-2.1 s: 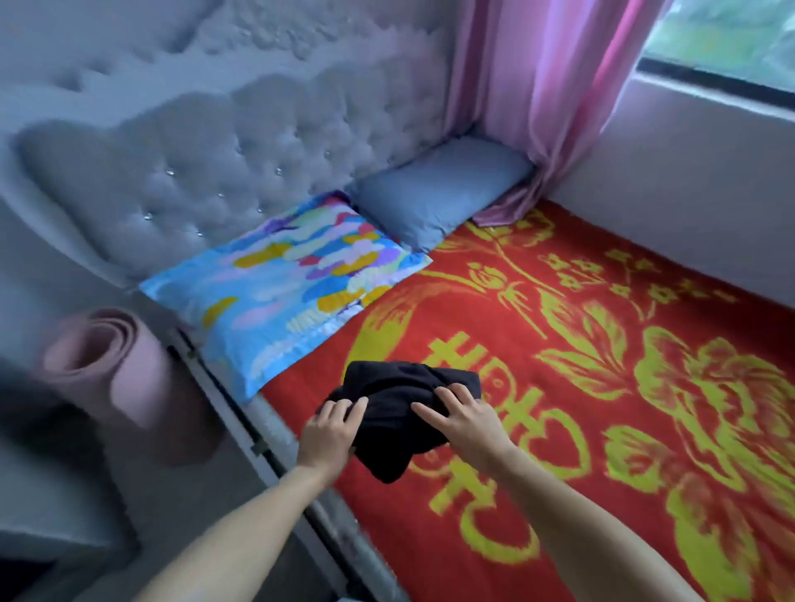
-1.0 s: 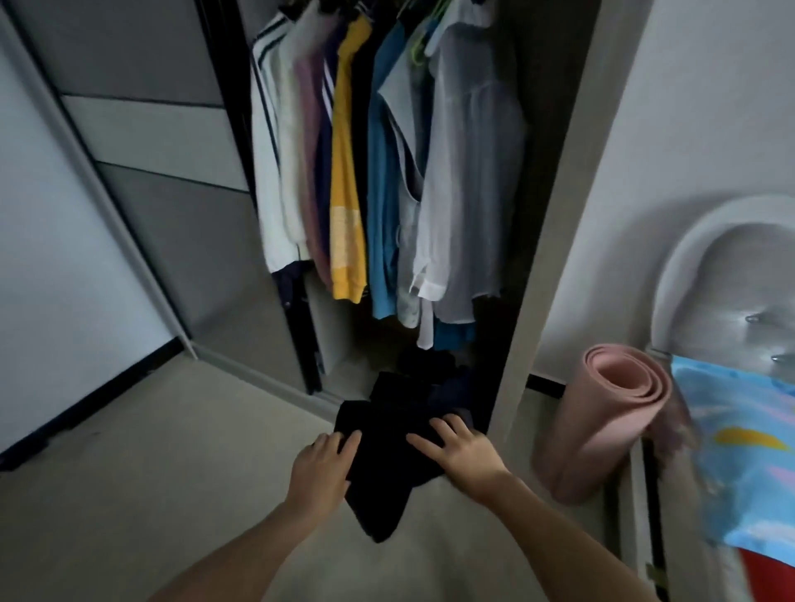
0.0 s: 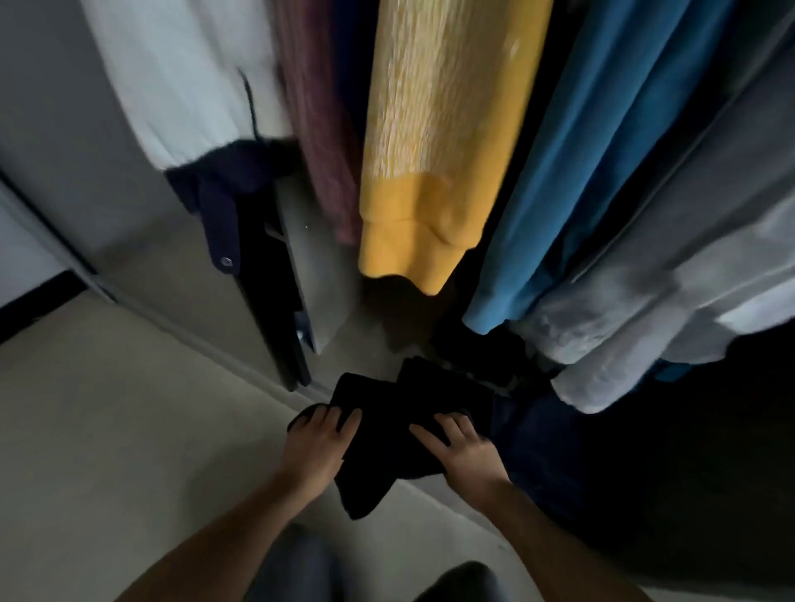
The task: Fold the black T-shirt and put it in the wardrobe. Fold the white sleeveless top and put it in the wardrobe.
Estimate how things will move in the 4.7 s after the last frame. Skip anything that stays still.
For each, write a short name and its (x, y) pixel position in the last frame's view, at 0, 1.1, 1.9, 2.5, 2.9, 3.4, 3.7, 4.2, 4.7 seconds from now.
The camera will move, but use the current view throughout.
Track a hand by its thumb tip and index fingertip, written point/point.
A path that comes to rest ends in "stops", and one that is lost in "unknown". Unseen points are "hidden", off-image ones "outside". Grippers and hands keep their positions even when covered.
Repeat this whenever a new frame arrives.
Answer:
black T-shirt: (383, 437) (426, 405) (384, 384) hidden hidden hidden hidden hidden hidden
left hand: (325, 470)/(345, 429) (407, 397)/(411, 368) (126, 465)/(107, 441) unknown
right hand: (468, 508)/(423, 453) (445, 410)/(443, 383) (268, 424)/(246, 387) unknown

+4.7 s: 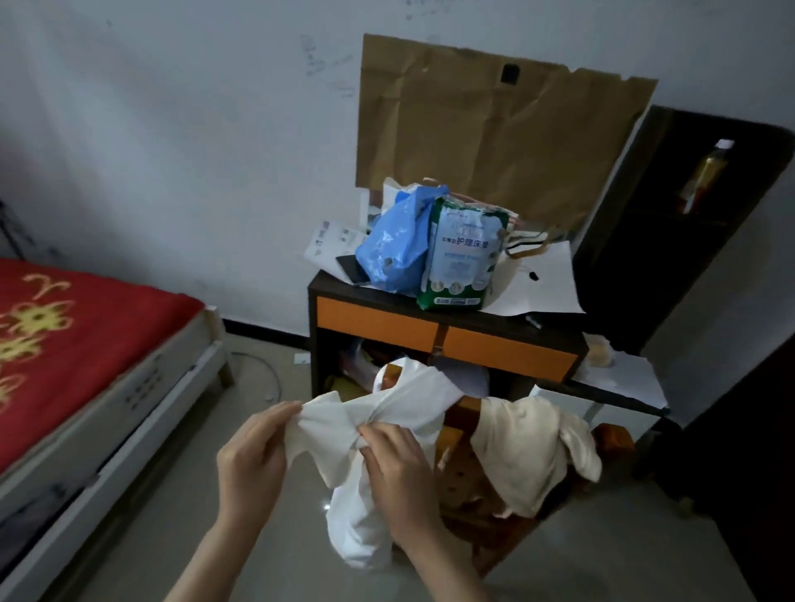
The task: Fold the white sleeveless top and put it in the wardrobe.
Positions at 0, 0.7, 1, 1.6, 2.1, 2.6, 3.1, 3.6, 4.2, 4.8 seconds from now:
white sleeveless top: (358, 457) outside outside outside outside outside outside outside outside outside
left hand: (284, 436)/(299, 412) outside outside outside unknown
right hand: (360, 454)/(353, 432) outside outside outside outside outside outside unknown

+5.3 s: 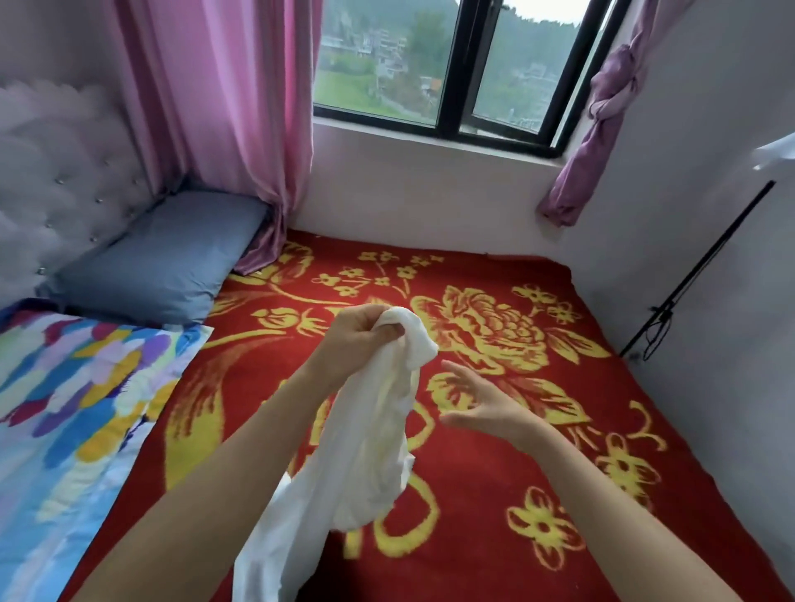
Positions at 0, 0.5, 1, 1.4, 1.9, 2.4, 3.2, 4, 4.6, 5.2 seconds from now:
white sleeveless top: (354, 447) (360, 431) (380, 410) (384, 371) (406, 434) (396, 522) (373, 410) (368, 431) (375, 451) (376, 455)
left hand: (405, 323)/(409, 333) (389, 308)/(390, 309) (375, 393)/(349, 361) (301, 294)/(311, 287) (323, 325)/(321, 323) (307, 485)/(300, 492) (337, 369)/(318, 345) (272, 514)/(262, 519) (264, 503)/(266, 510) (281, 568)/(255, 542)
right hand: (432, 418)/(435, 363) (419, 313)/(421, 320) (422, 250)/(422, 252) (531, 255)/(538, 258) (523, 325)/(518, 334) (494, 483)/(485, 475) (445, 391)/(453, 364) (398, 519)/(412, 530) (489, 518)/(485, 529) (480, 579)/(484, 584)

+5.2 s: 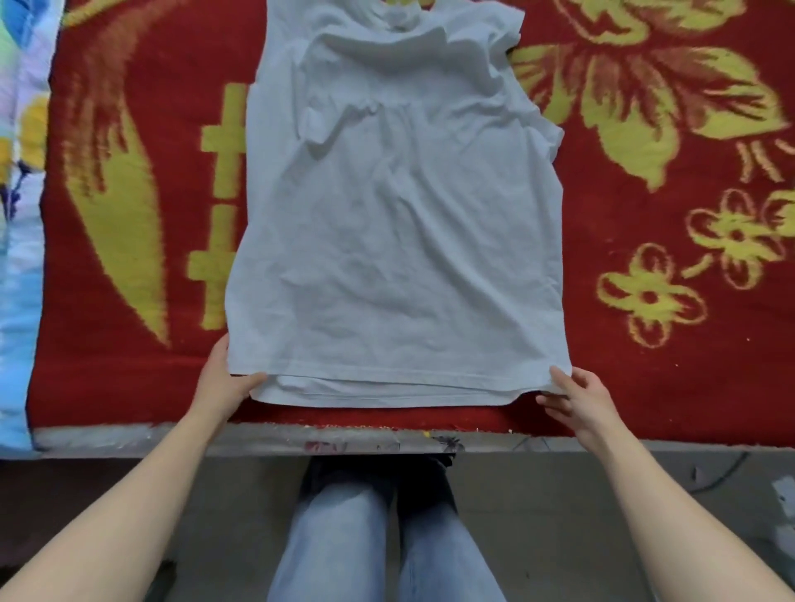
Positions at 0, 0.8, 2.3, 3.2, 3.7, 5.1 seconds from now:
white sleeveless top: (400, 211) (404, 222) (414, 264) (409, 244) (409, 205) (410, 256)
left hand: (276, 370)/(244, 333) (216, 409)/(216, 391) (245, 397)/(210, 387) (267, 155)/(240, 127) (309, 65)/(289, 24) (278, 148)/(287, 140)
right hand: (550, 367)/(553, 371) (576, 412)/(581, 408) (576, 377)/(593, 364) (505, 159)/(512, 138) (487, 77)/(494, 29) (530, 153)/(522, 143)

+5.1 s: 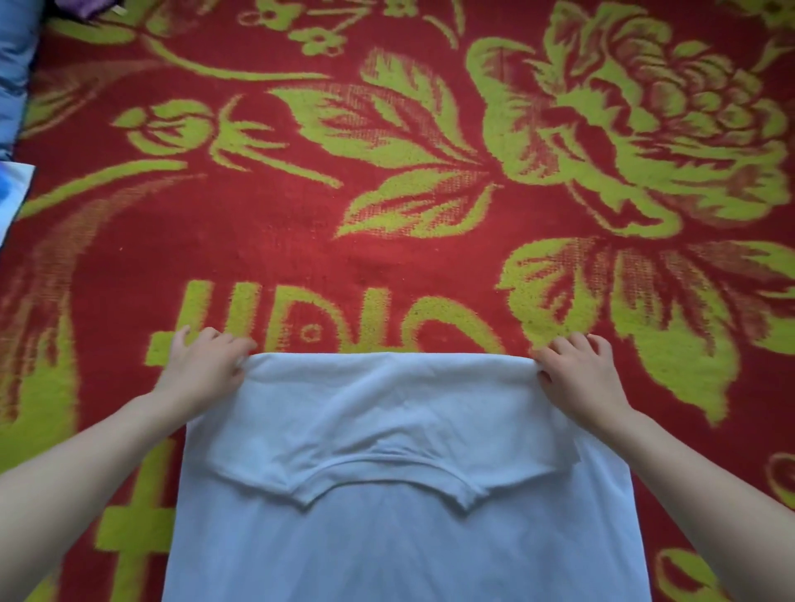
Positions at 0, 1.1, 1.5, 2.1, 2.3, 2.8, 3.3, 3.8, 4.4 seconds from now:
white sleeveless top: (397, 496) outside outside outside outside outside outside outside (439, 551)
left hand: (239, 358)/(254, 340) (210, 495)/(203, 471) (171, 458)/(172, 469) (211, 505)/(240, 444) (185, 515)/(181, 514) outside outside outside outside
right hand: (552, 373)/(541, 356) (563, 514)/(561, 476) (605, 502)/(597, 478) (606, 503)/(602, 487) (631, 521)/(632, 521) outside outside outside outside/(681, 596)

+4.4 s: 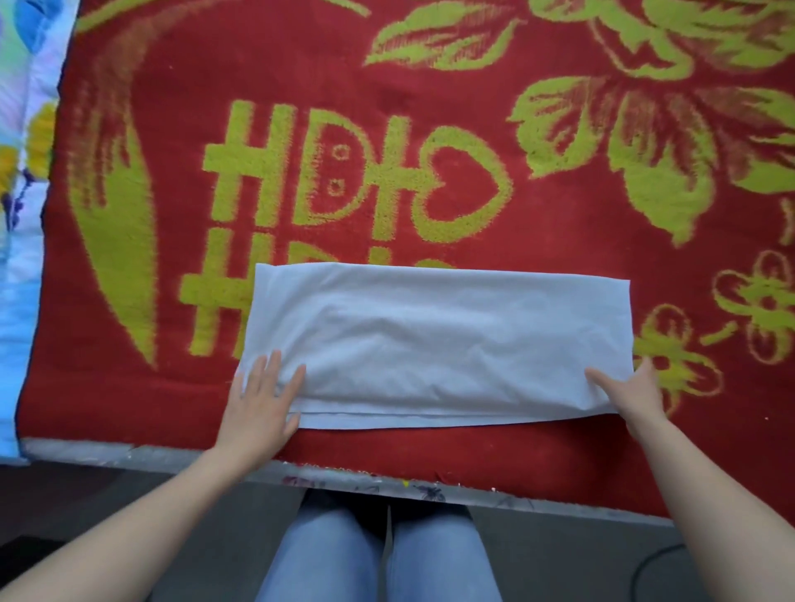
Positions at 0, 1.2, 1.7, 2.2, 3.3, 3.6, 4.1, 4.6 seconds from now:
white sleeveless top: (437, 345) (335, 343) (333, 334) (341, 351) hidden hidden outside outside
left hand: (276, 445)/(284, 385) (250, 442)/(251, 382) (306, 450)/(307, 370) (273, 395)/(289, 392) unknown
right hand: (583, 373)/(619, 367) (394, 470)/(385, 419) (410, 406)/(390, 377) (423, 435)/(392, 407) unknown

